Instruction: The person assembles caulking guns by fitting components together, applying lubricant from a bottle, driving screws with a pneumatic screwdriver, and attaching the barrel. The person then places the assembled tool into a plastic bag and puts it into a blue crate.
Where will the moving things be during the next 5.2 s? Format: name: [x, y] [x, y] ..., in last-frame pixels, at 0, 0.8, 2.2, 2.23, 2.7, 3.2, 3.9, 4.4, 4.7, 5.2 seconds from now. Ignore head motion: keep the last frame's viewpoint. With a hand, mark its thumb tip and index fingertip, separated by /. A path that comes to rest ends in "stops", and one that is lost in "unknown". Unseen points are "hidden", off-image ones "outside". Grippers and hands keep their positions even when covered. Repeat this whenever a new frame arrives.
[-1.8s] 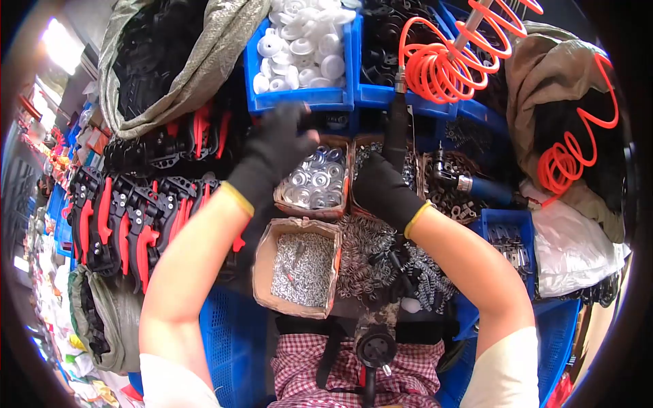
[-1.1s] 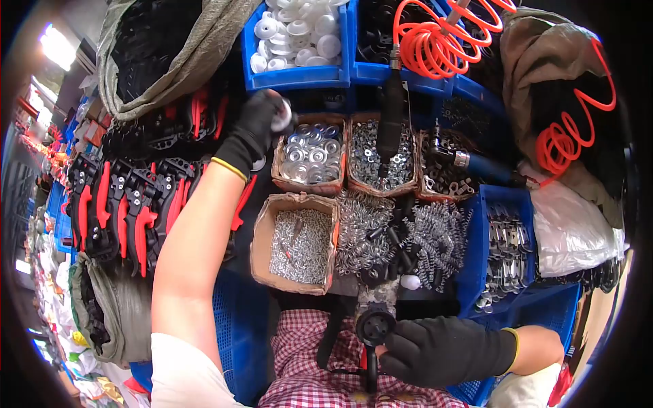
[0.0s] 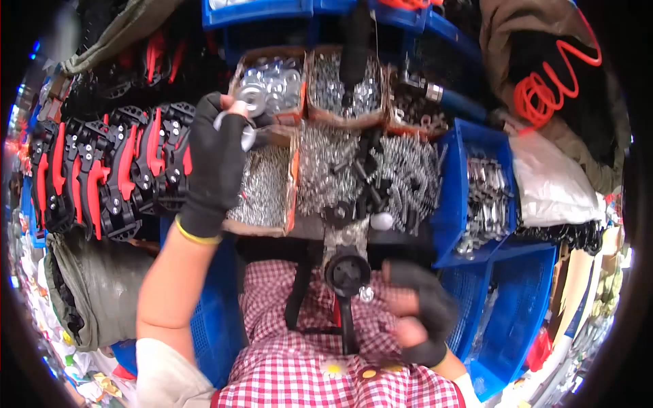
white plastic plunger disc: [239, 132] [323, 247] [347, 297] [353, 302] [367, 293] [369, 302] [353, 292] [352, 286] [366, 271] [378, 258]
large metal washer: [251, 100] [337, 220] [343, 296] [347, 302] hidden hidden hidden hidden hidden hidden
small metal nut: hidden hidden hidden hidden hidden [364, 169] [359, 298] hidden hidden hidden
left hand: [248, 109]/[247, 108] [333, 231]/[329, 228] [336, 314]/[339, 303] [339, 316]/[342, 308] [358, 313]/[363, 303] [361, 333]/[378, 291] [299, 270]/[281, 239] [333, 223]/[326, 220] [337, 246]/[333, 243] [333, 296]/[336, 279]
right hand: [360, 345]/[372, 279] [390, 353]/[379, 311] [364, 318]/[354, 286] [364, 315]/[355, 285] [377, 89]/[372, 81] [380, 177]/[381, 167] [383, 341]/[390, 301] [345, 331]/[354, 310] [322, 286]/[340, 272] [415, 314]/[423, 278]

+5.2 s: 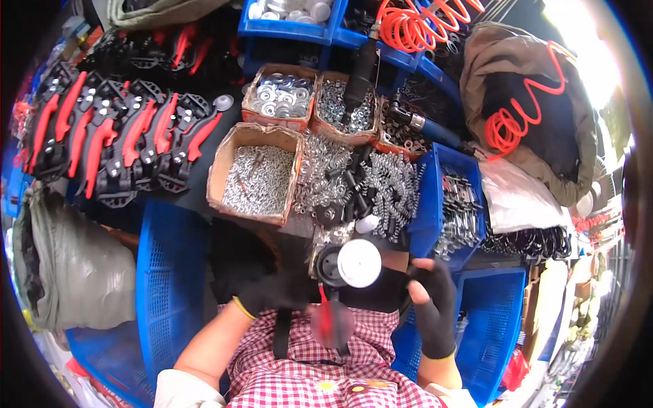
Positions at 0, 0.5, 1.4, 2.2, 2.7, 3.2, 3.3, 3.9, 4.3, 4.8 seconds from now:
caulking gun frame with red trigger and rod: [333, 270] [122, 407] [295, 146] [382, 97] [319, 155] [312, 265] [308, 264] [312, 245] stops
white plastic plunger disc: [359, 263] [318, 180] hidden hidden hidden [219, 60] [218, 62] [263, 75] [258, 81] [259, 81]
large metal washer: hidden hidden hidden hidden hidden [221, 62] [219, 64] [264, 77] [259, 83] [259, 83]
black plastic housing cover: hidden hidden hidden hidden hidden hidden hidden [436, 116] [325, 272] [329, 272]
left hand: [315, 297]/[319, 281] [168, 384]/[182, 354] [302, 249]/[289, 180] [200, 42]/[200, 40] [319, 232]/[310, 192] [314, 298]/[311, 274] [312, 299]/[309, 275] [313, 272]/[309, 254] [301, 269]/[294, 251] [321, 251]/[296, 229]
right hand: [409, 286]/[411, 260] [350, 330]/[352, 318] [316, 284]/[335, 152] [392, 133]/[417, 87] [325, 195]/[345, 142] [465, 117]/[467, 114] [455, 118]/[456, 115] [452, 138]/[453, 137] [342, 286]/[339, 289] [347, 104]/[361, 92]

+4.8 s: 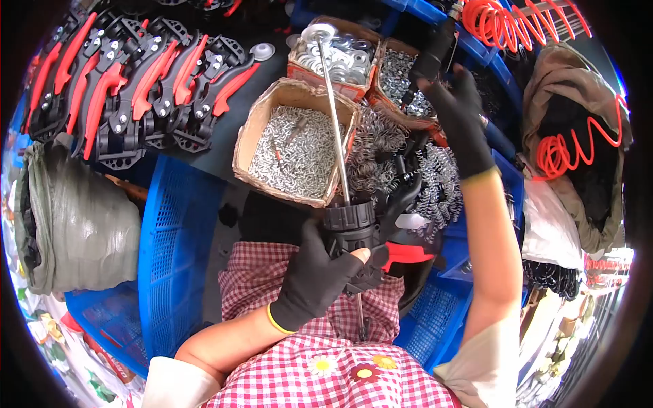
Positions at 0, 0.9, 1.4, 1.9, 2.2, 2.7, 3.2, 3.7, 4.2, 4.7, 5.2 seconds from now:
black pneumatic screwdriver: [434, 54] [560, 253] [510, 329] [487, 330] [466, 334] [465, 311] [455, 292] [468, 291] [491, 284] [492, 302] [506, 300]
black plastic housing cover: [359, 267] [358, 259] [355, 257] [359, 258] [360, 255] [350, 257] stops
small silver screw: hidden hidden hidden hidden [344, 273] [327, 262] [322, 253] hidden hidden hidden hidden
small silver screw: hidden hidden hidden hidden hidden hidden hidden hidden hidden [355, 231] [384, 237]
left hand: [363, 251]/[336, 217] [357, 245]/[352, 224] [314, 174]/[306, 167] [343, 241]/[323, 226] [344, 277]/[330, 260] [346, 270]/[324, 228] [359, 266]/[350, 238] [318, 238]/[304, 218] [302, 164]/[296, 161] [332, 219]/[345, 217] [367, 219]/[371, 214]
right hand: [423, 85]/[437, 75] [556, 270]/[582, 187] [476, 347]/[547, 279] [434, 350]/[528, 282] [400, 348]/[502, 282] [393, 327]/[481, 256] [379, 296]/[458, 227] [402, 316]/[477, 226] [447, 300]/[508, 218] [453, 324]/[523, 243] [487, 310]/[539, 232]

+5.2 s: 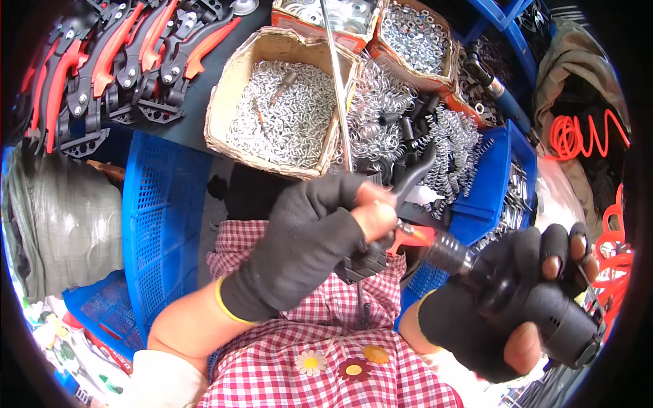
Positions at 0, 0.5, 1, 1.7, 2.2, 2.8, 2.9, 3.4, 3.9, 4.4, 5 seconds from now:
black pneumatic screwdriver: [536, 308] [526, 252] [519, 258] [513, 249] [514, 241] [507, 351] [505, 355] [474, 343] [574, 118] outside hidden
caulking gun frame with red trigger and rod: [375, 224] [375, 224] [375, 224] [357, 206] [352, 219] [353, 231] [353, 231] [357, 211] [340, 246] [224, 363] outside
black plastic housing cover: [364, 260] [364, 260] [364, 260] [358, 239] [357, 249] [354, 247] [354, 247] [359, 233] [344, 271] [240, 375] outside
small silver screw: hidden hidden hidden hidden hidden [368, 278] [364, 302] [343, 310] hidden hidden hidden
left hand: [377, 201]/[381, 192] [285, 148]/[275, 142] [294, 130]/[277, 123] [329, 215]/[339, 195] [334, 229]/[345, 221] [350, 261]/[363, 260] [349, 279]/[348, 244] [360, 242]/[345, 213] [349, 293]/[335, 235] [263, 396]/[208, 365] [195, 399]/[199, 407]
right hand: [527, 334]/[584, 233] [483, 249]/[550, 182] [478, 257]/[548, 196] [456, 234]/[536, 179] [458, 249]/[536, 182] [454, 398]/[557, 328] [446, 393]/[548, 331] [400, 357]/[488, 317] [555, 109]/[566, 79] [438, 23]/[447, 7] outside

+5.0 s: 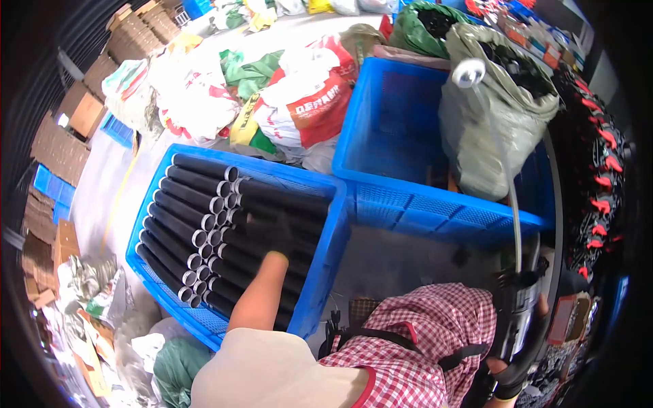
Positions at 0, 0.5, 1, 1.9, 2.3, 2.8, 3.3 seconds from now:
caulking gun frame with red trigger and rod: [518, 306] [445, 341] [533, 353] hidden hidden hidden hidden
white plastic plunger disc: [468, 73] [349, 159] hidden hidden hidden hidden hidden
large metal washer: [468, 75] [351, 161] hidden hidden hidden hidden hidden
black plastic housing cover: [515, 326] [446, 359] [516, 370] hidden hidden hidden hidden
black tube barrel: hidden [277, 189] [616, 198] hidden hidden hidden hidden
left hand: [284, 208]/[262, 205] [297, 178]/[310, 175] [576, 321]/[589, 265] unknown
right hand: [492, 362]/[540, 293] [429, 374]/[473, 320] [493, 388]/[545, 364] unknown

